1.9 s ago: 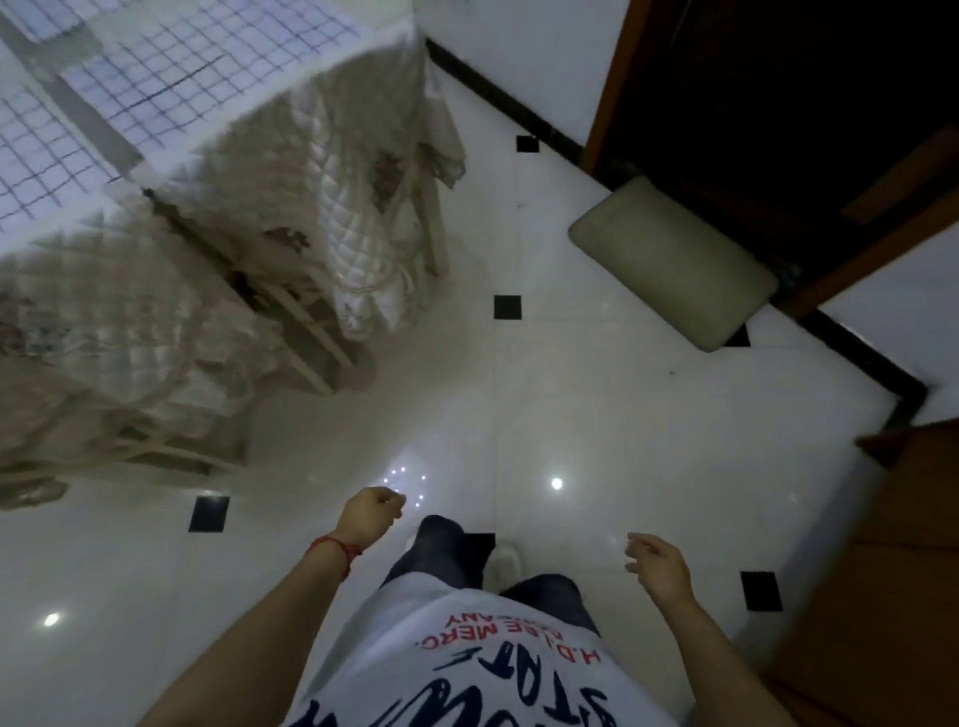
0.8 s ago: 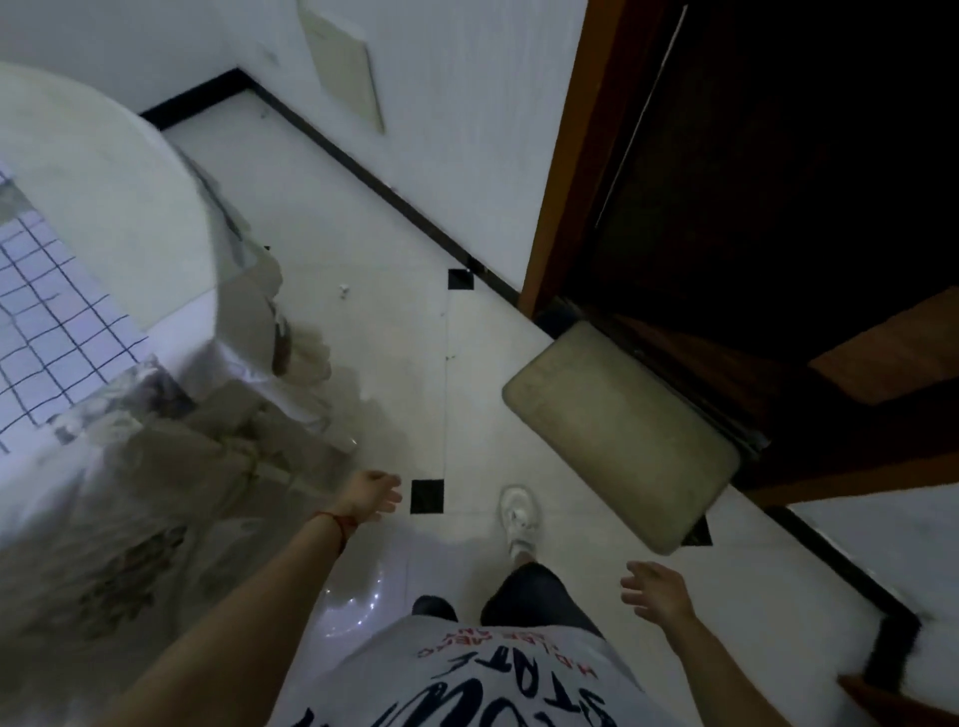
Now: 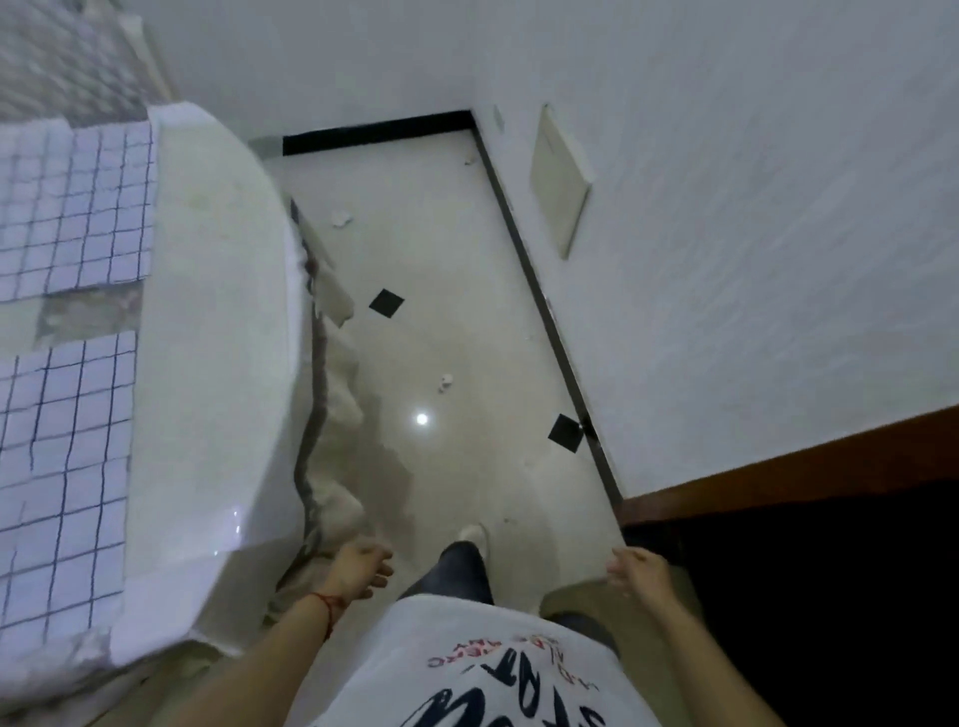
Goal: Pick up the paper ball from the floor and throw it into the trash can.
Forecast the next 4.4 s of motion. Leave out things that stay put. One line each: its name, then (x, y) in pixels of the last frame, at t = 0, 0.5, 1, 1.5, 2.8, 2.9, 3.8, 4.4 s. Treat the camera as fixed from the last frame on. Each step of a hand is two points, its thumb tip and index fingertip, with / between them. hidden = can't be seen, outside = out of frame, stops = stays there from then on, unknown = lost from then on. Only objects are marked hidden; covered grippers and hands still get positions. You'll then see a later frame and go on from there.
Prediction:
small twisted white paper ball: (445, 384) (445, 384) (445, 384) (445, 384) (479, 266) (486, 244) (454, 72) outside
left hand: (386, 549)/(392, 559) (418, 326)/(425, 333) (415, 327)/(423, 322) (418, 359)/(423, 354) (426, 280)/(432, 278) (424, 256)/(430, 255) (344, 93)/(351, 98) (316, 54)/(324, 62)
right hand: (615, 555)/(607, 563) (587, 354)/(582, 363) (506, 281)/(506, 293) (458, 353)/(461, 354) (477, 262)/(474, 259) (485, 238)/(480, 237) (451, 61)/(449, 67) outside

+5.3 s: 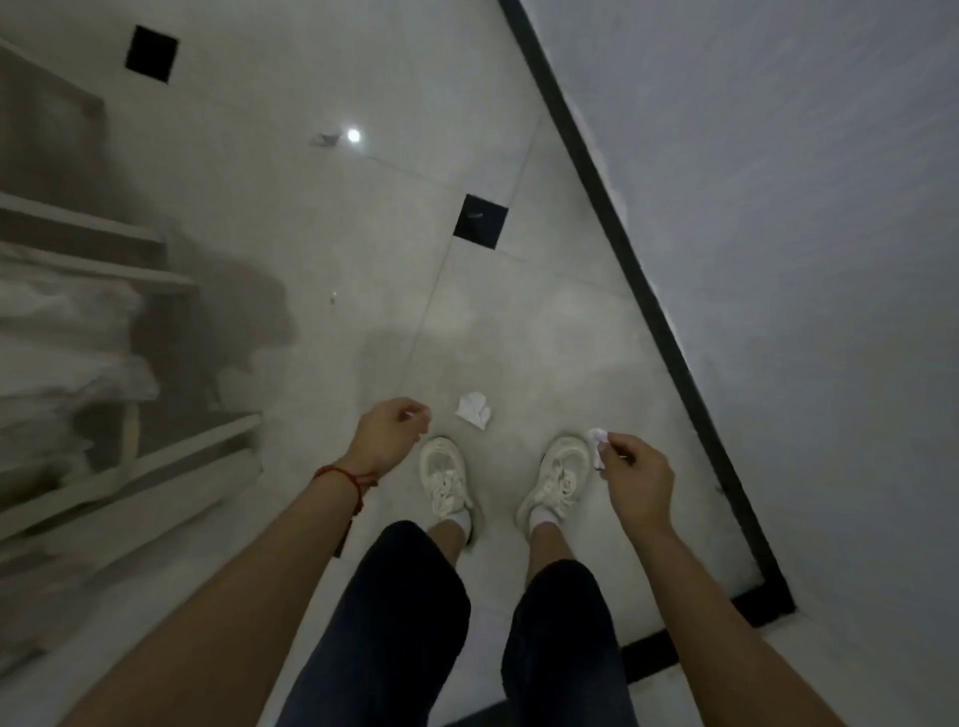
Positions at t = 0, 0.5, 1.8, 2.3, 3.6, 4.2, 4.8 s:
small twisted white paper ball: (596, 445) (541, 383) (508, 373) (556, 108) outside outside outside
wide crumpled white paper ball: (474, 409) (478, 407) (288, 380) outside outside outside outside
left hand: (428, 411)/(432, 415) (485, 419)/(465, 390) (292, 388)/(288, 403) outside outside outside outside
right hand: (599, 441)/(591, 437) (546, 386)/(541, 381) (523, 362)/(502, 346) (566, 122)/(540, 109) outside outside outside

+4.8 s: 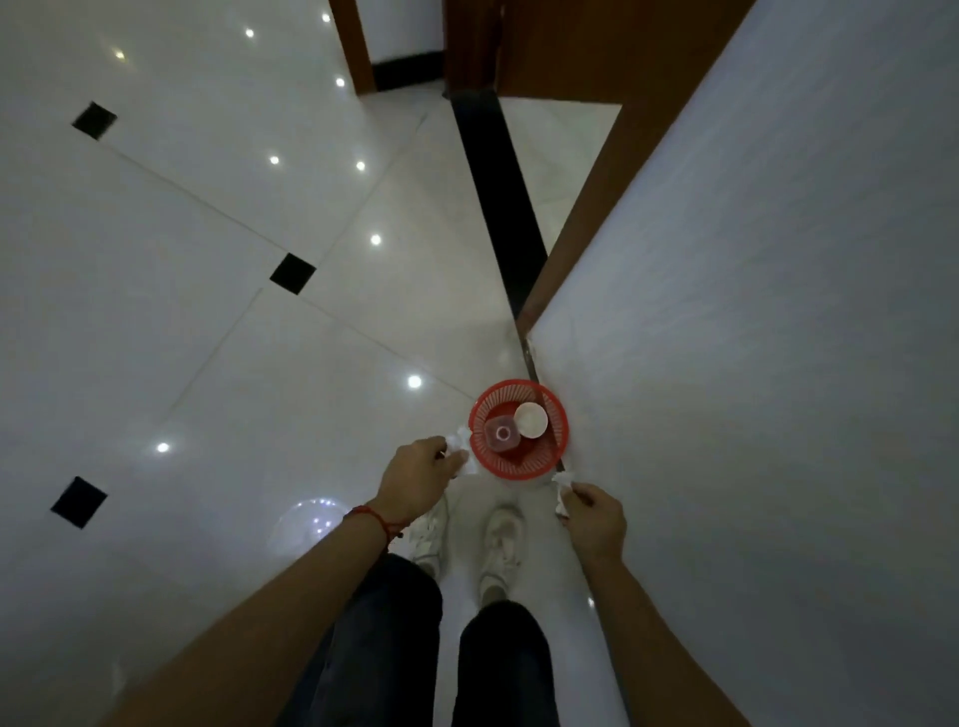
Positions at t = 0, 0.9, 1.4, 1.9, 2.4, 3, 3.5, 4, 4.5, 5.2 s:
small twisted white paper ball: (562, 490) (542, 436) hidden hidden hidden hidden hidden hidden hidden hidden
wide crumpled white paper ball: (460, 447) (519, 443) (514, 434) hidden hidden hidden hidden hidden hidden hidden
left hand: (462, 450)/(450, 471) (526, 446)/(526, 455) (480, 466)/(472, 460) (266, 533)/(271, 529) outside/(96, 723) outside/(20, 635) outside outside outside outside
right hand: (561, 488)/(560, 490) (544, 440)/(549, 441) (549, 459)/(556, 458) (456, 456)/(460, 449) (268, 474)/(287, 463) outside/(16, 354) outside outside outside outside

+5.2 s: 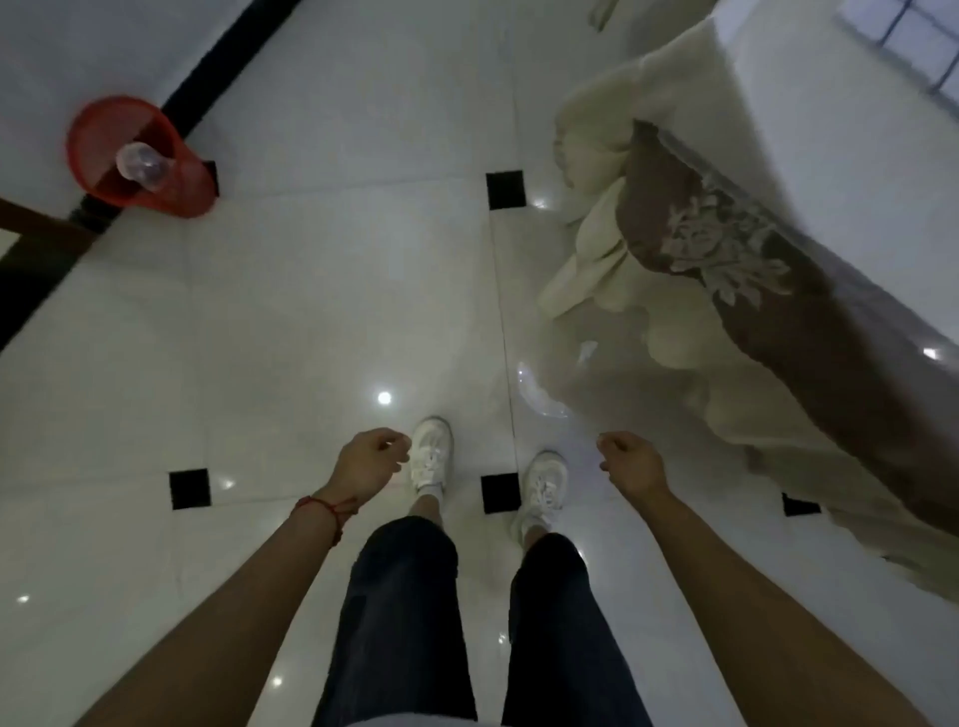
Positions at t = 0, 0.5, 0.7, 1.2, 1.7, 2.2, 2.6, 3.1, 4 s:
small white paper ball: (586, 352) (586, 352) (586, 352) (582, 352) (538, 384) (479, 424) (436, 462) (467, 285) outside
left hand: (406, 437)/(411, 443) (470, 418)/(473, 420) (476, 400)/(478, 402) (498, 392)/(500, 394) (473, 414)/(477, 415) (333, 478)/(343, 476) (172, 494)/(186, 493) (182, 257)/(209, 264) outside
right hand: (601, 438)/(594, 442) (576, 401)/(572, 405) (570, 391)/(570, 388) (574, 368)/(580, 351) (538, 385)/(539, 381) (473, 426)/(477, 425) (430, 467)/(434, 474) (454, 277)/(465, 307) outside

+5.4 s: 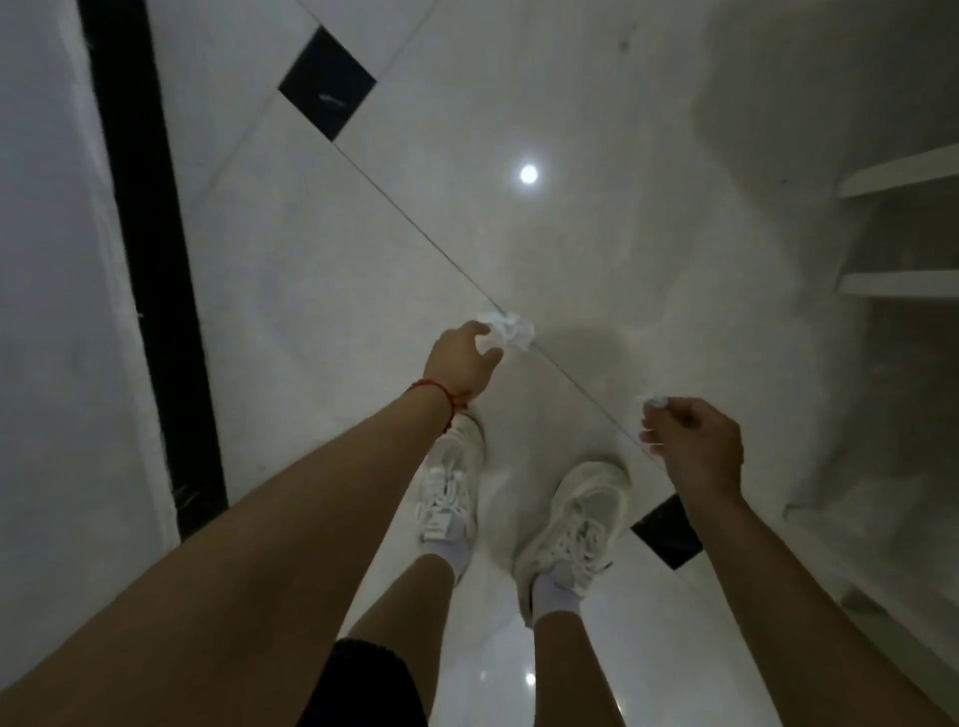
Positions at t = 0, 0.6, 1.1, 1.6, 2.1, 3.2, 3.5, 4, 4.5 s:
small white paper ball: (656, 403) (623, 380) (658, 314) hidden hidden hidden outside outside outside
flat crumpled white paper ball: (509, 330) (507, 337) (343, 256) hidden hidden hidden outside outside outside
left hand: (500, 348)/(485, 332) (498, 338)/(491, 348) (346, 287)/(320, 326) unknown
right hand: (642, 395)/(645, 404) (618, 374)/(617, 379) (640, 313)/(634, 314) unknown

